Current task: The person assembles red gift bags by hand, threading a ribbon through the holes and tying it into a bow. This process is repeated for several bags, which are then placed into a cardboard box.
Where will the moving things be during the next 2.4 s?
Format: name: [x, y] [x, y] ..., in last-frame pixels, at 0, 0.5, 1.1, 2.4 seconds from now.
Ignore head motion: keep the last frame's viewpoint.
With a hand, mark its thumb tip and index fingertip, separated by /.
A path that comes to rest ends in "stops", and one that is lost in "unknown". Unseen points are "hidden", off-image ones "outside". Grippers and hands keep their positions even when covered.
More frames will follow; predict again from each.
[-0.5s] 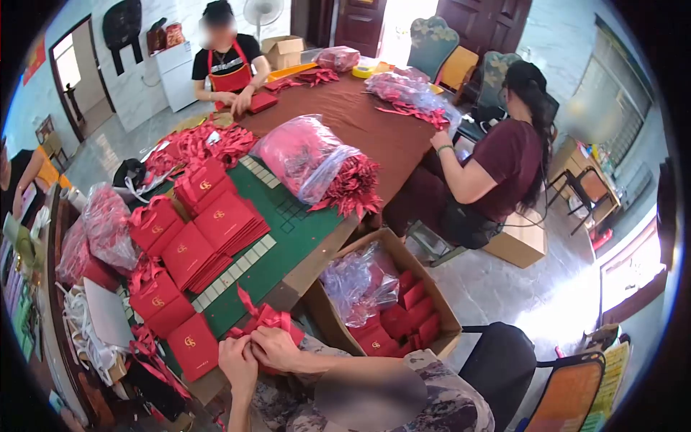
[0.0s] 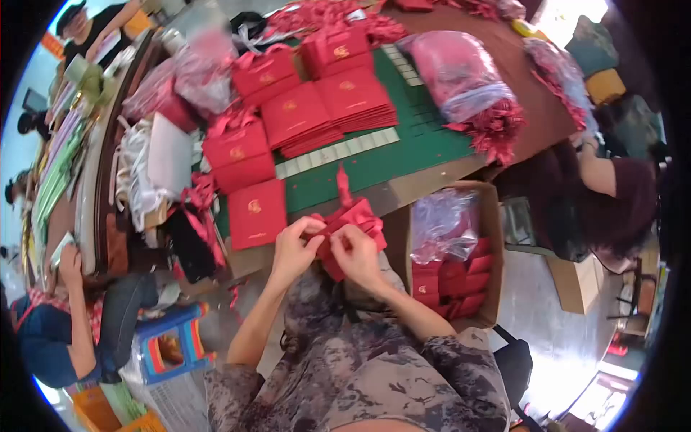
red gift bag with ribbon: [348, 232] [343, 239] [344, 239] [347, 250]
right hand: [333, 239]/[336, 239] [332, 239]/[337, 238] [332, 240]/[337, 237] [338, 195]/[339, 199]

